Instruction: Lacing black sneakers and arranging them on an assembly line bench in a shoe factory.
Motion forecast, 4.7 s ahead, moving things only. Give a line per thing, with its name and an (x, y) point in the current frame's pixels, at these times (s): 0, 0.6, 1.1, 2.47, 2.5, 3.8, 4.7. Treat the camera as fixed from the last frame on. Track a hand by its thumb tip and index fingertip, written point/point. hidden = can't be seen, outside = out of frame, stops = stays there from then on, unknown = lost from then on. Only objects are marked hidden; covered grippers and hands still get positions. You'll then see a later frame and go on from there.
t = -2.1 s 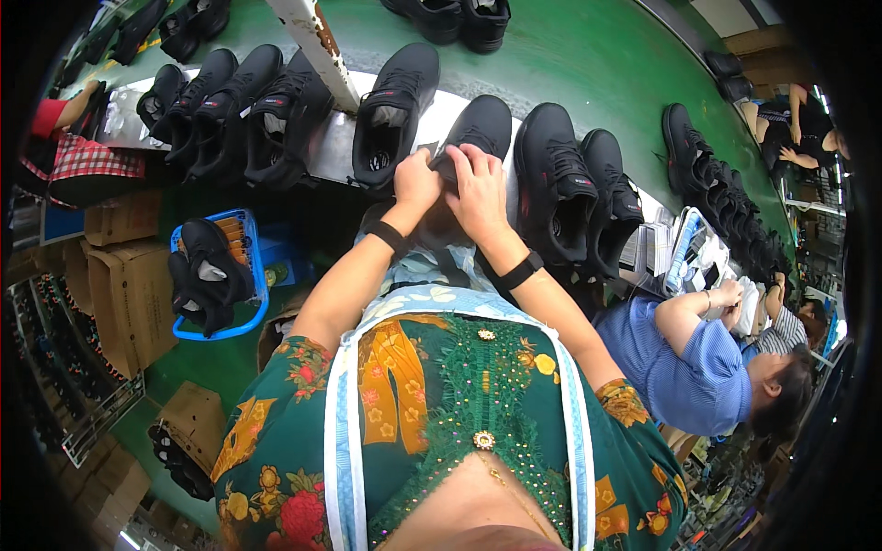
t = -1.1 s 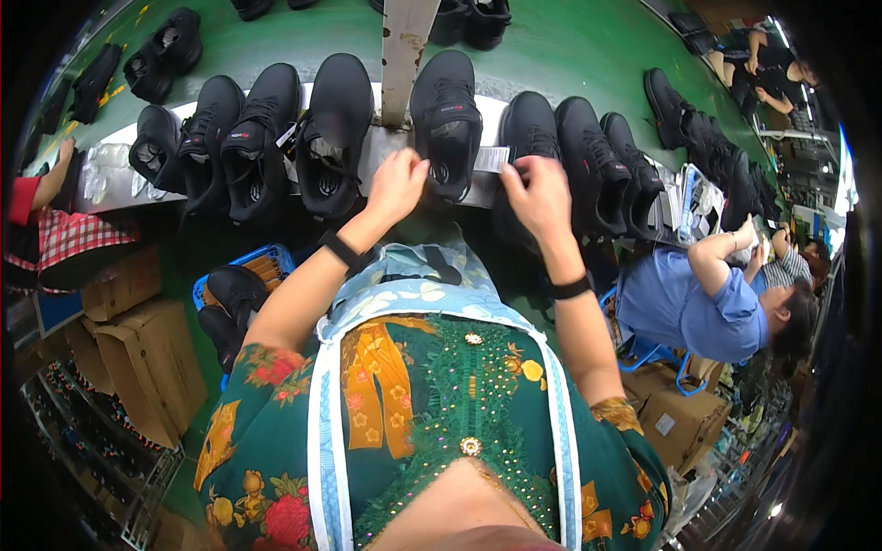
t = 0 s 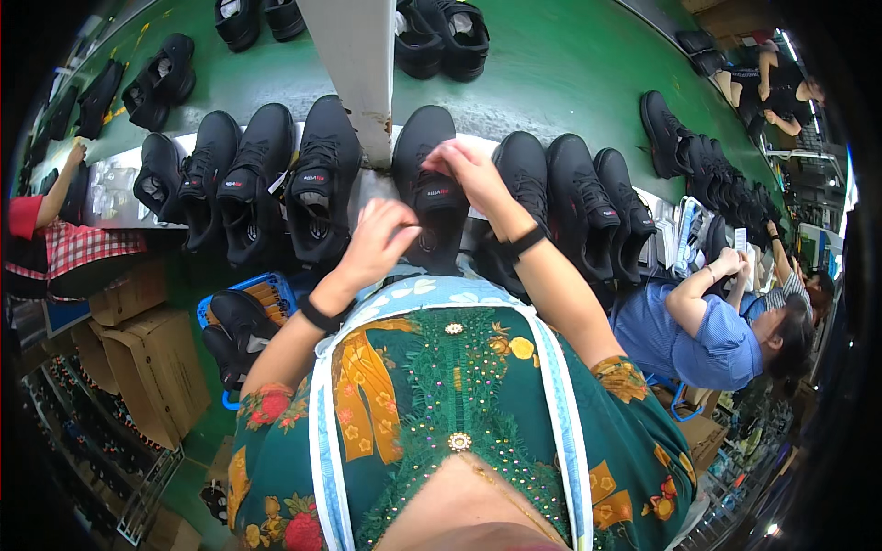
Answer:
black sneaker: (429, 186) (435, 184) (434, 189) (434, 188) (435, 189) (435, 188) (446, 195)
left hand: (409, 229)/(405, 225) (445, 210)/(455, 195) (430, 177)/(420, 170) (397, 224)/(395, 243) (401, 226)/(398, 245) (438, 130)/(468, 147) (429, 190)/(434, 180)
right hand: (450, 149)/(440, 157) (472, 236)/(467, 242) (458, 182)/(467, 176) (484, 244)/(486, 243) (482, 243)/(485, 242) (437, 195)/(428, 227) (510, 162)/(501, 177)

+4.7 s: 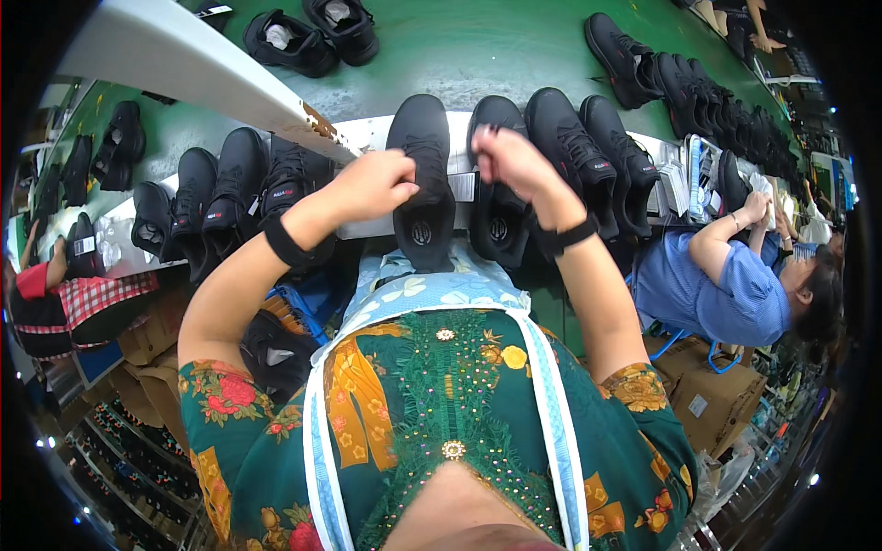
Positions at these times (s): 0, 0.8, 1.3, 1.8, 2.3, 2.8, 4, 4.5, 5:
black sneaker: (422, 179) (417, 177) (403, 178) (403, 170) (409, 169) (419, 181) (345, 78) stops
black sneaker: (498, 186) (498, 186) (498, 186) (498, 186) (498, 186) (502, 175) (439, 47) stops
black sneaker: (288, 44) (288, 44) (288, 44) (288, 44) (288, 44) (288, 44) (185, 114) (246, 2) (345, 210)
black sneaker: (342, 28) (342, 28) (342, 28) (342, 28) (342, 28) (342, 28) (252, 63) (333, 24) (458, 247)
left hand: (397, 179)/(401, 168) (373, 132)/(387, 130) (434, 189)/(432, 178) (434, 203)/(442, 191) (432, 196)/(442, 185) (422, 224)/(392, 196) (196, 454)/(161, 472) (285, 260)/(295, 234) (419, 224)/(379, 177)
right hand: (476, 132)/(472, 150) (405, 202)/(409, 190) (432, 238)/(431, 227) (446, 199)/(447, 185) (433, 186)/(427, 173) (511, 229)/(521, 205) (288, 60)/(258, 47) outside (444, 251)/(432, 224)

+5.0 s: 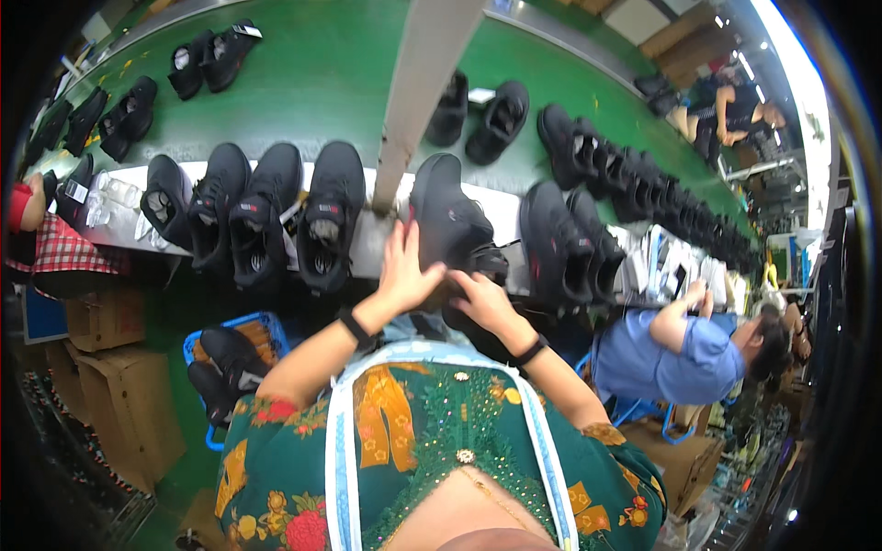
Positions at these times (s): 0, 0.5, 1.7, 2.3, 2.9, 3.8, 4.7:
black sneaker: (448, 214) (445, 264) (435, 253) (439, 247) (453, 243) (452, 245) (456, 252)
black sneaker: (481, 287) (503, 231) stops
left hand: (439, 269)/(411, 223) (411, 302)/(400, 287) (417, 295)/(418, 296) (404, 268)/(393, 259) (406, 256)/(411, 244) (413, 240)/(405, 228) (386, 274)/(396, 319)
right hand: (456, 296)/(451, 271) (513, 267)/(507, 253) (448, 283)/(446, 274) (431, 249)/(427, 226) (424, 230)/(423, 220) (477, 233)/(465, 223) (409, 257)/(411, 253)

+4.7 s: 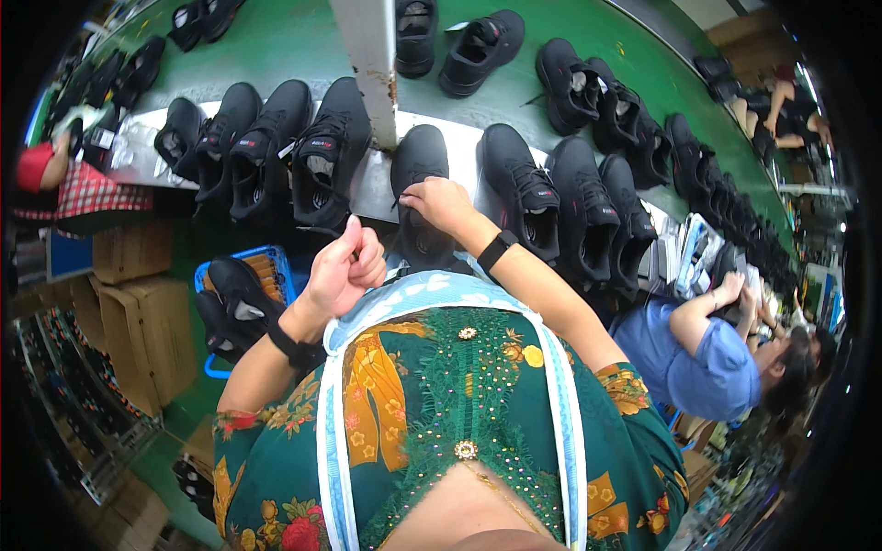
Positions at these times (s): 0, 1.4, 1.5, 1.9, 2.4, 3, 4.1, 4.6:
left hand: (355, 213)/(361, 261) (411, 189)/(408, 188) (417, 187)/(411, 181) (417, 190)/(414, 182) (419, 185)/(417, 187) (419, 198)/(410, 204) (417, 194)/(411, 193) (415, 198)/(409, 195)
right hand: (406, 199)/(411, 196) (452, 184)/(452, 174) (446, 188)/(449, 171) (446, 178)/(444, 171) (452, 171)/(446, 163) (453, 182)/(451, 175) (451, 185)/(453, 181) (470, 184)/(475, 179)

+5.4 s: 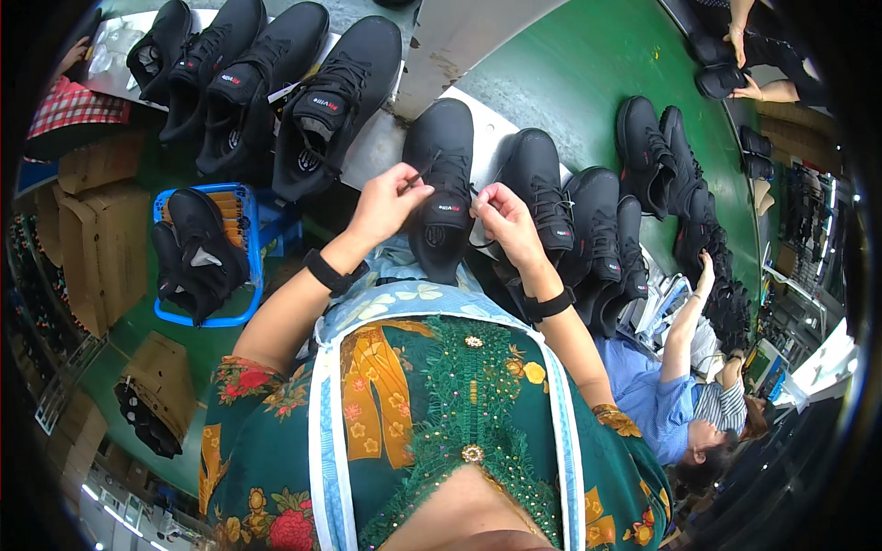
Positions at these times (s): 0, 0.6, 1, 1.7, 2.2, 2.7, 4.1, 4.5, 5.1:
black sneaker: (440, 189) (440, 190) (443, 193) (442, 191) (453, 198) stops
left hand: (428, 191)/(422, 188) (426, 180)/(425, 188) (435, 165)/(441, 172) (465, 193)/(453, 188) (417, 162)/(413, 173) (438, 185)/(432, 188) (447, 196)/(439, 188) (443, 189)/(437, 185) (442, 192)/(430, 198)
right hand: (479, 198)/(479, 208) (477, 197)/(476, 200) (480, 200)/(474, 204) (488, 227)/(488, 233) (504, 220)/(508, 219) (467, 213)/(478, 211) (472, 208)/(477, 209) (466, 217)/(480, 212) (463, 220)/(475, 221)

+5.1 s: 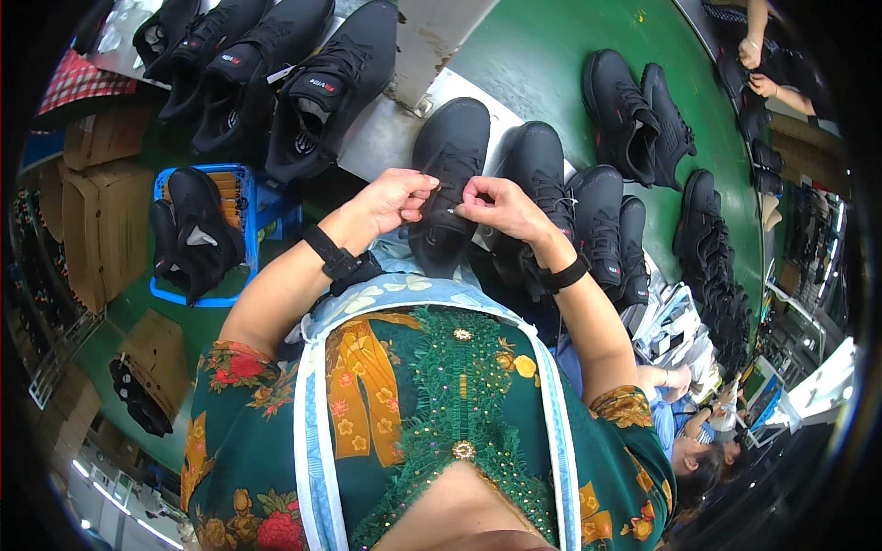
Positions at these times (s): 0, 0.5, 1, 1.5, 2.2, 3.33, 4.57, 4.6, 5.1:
left hand: (439, 180)/(426, 185) (432, 172)/(429, 182) (463, 170)/(470, 175) (465, 167)/(473, 173) (480, 191)/(472, 190) (423, 191)/(423, 203) (396, 172)/(394, 194) (393, 172)/(392, 197) (304, 133)/(337, 191)
right hand: (460, 210)/(471, 212) (474, 203)/(482, 202) (492, 175)/(501, 169) (495, 201)/(487, 211) (493, 225)/(508, 227) (470, 138)/(457, 145) (424, 182)/(427, 182) (424, 182)/(427, 181) (498, 130)/(468, 130)

